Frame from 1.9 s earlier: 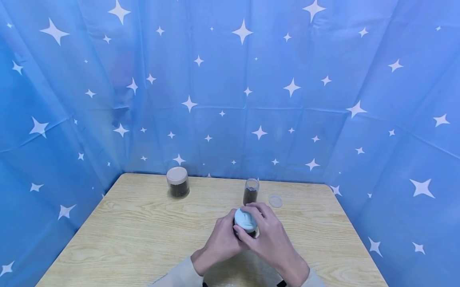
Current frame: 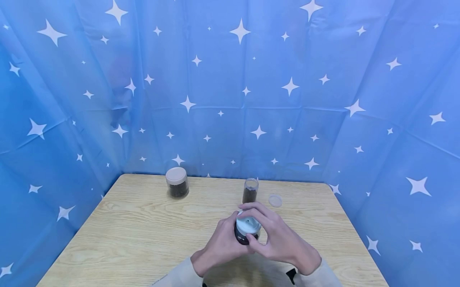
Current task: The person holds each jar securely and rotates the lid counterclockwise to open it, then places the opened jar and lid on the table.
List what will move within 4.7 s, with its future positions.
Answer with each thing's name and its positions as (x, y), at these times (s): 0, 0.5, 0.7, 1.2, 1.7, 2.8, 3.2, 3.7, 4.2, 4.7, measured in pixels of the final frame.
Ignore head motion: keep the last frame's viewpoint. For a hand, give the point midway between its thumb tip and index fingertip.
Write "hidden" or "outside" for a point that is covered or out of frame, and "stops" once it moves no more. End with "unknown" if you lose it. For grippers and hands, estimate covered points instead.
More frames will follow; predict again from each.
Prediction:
right hand: (248, 228) (246, 222) (245, 220) (244, 221) (245, 222) (248, 231) (249, 231) (245, 221) stops

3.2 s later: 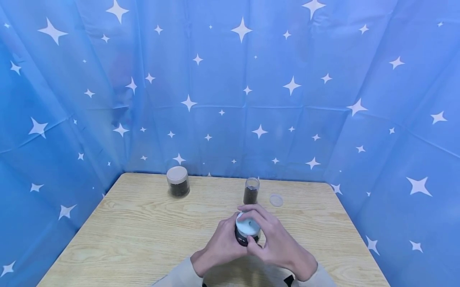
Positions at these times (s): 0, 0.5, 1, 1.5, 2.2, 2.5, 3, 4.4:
light blue lid: (249, 225) (246, 221) (245, 220) (245, 221) (246, 223) (245, 223) (246, 224) (259, 213)
small round glass jar with dark contents: (242, 238) (250, 236) (251, 235) (251, 236) (240, 236) (240, 236) (241, 237) (243, 228)
right hand: (250, 231) (246, 220) (244, 219) (245, 220) (245, 225) (247, 228) (248, 228) (260, 217)

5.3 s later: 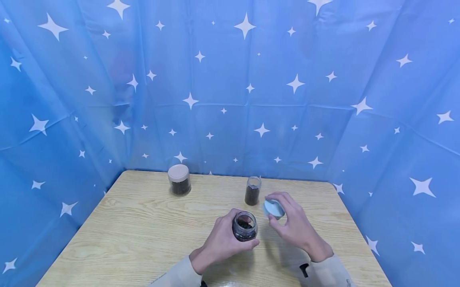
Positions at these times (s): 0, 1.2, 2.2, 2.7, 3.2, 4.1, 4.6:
light blue lid: (274, 208) (280, 210) (284, 216) (284, 219) stops
small round glass jar with dark contents: (244, 226) (244, 226) (244, 224) (248, 222) (254, 217) (260, 216) (258, 215)
left hand: (260, 229) (260, 228) (260, 226) (263, 223) (267, 218) stops
right hand: (274, 208) (283, 208) (285, 215) (285, 217) (285, 213) stops

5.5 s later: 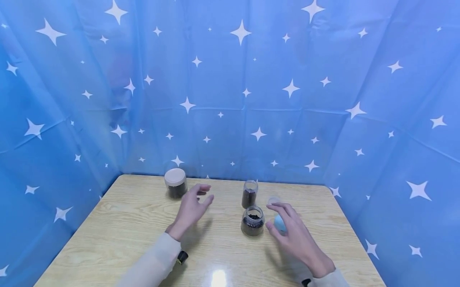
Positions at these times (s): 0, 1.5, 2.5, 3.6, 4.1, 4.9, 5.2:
wide clear jar with dark contents: (177, 190) (176, 188) (180, 192) (207, 207) (213, 215) (219, 221) hidden
pale pink lid: (175, 176) (175, 176) (179, 181) (208, 192) (216, 200) (224, 209) (226, 210)
left hand: (217, 192) (180, 183) (186, 187) (216, 198) (225, 206) (235, 214) (236, 214)
right hand: (274, 214) (246, 218) (239, 222) (231, 209) (226, 206) (223, 210) (225, 211)

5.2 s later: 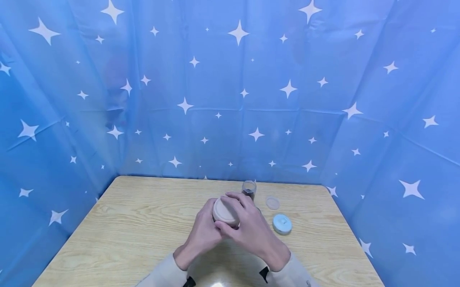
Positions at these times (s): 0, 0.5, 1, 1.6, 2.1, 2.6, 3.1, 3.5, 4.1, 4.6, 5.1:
pale pink lid: (225, 211) (226, 214) (228, 216) (229, 218) (231, 224) (230, 225) (229, 220) (229, 221) (230, 223) (231, 225) (233, 229)
left hand: (234, 215) (237, 219) (239, 221) (241, 224) (244, 226) (244, 226) (242, 226) (242, 225) (244, 226) (246, 227) (247, 228)
right hand: (224, 212) (225, 214) (227, 216) (227, 219) (230, 225) (226, 224) (226, 215) (226, 217) (226, 219) (226, 223) (229, 228)

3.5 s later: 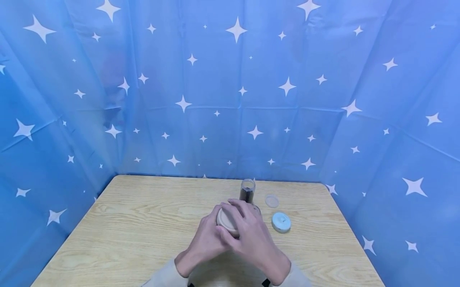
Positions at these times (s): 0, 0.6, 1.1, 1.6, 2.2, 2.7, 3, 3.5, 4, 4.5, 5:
pale pink lid: (228, 220) (229, 222) (229, 224) (232, 227) (229, 226) (227, 224) (226, 223) (226, 221) (227, 223) (228, 224) (232, 230)
right hand: (224, 216) (224, 218) (225, 222) (227, 227) (225, 227) (224, 221) (222, 221) (224, 218) (225, 220) (226, 222) (230, 230)

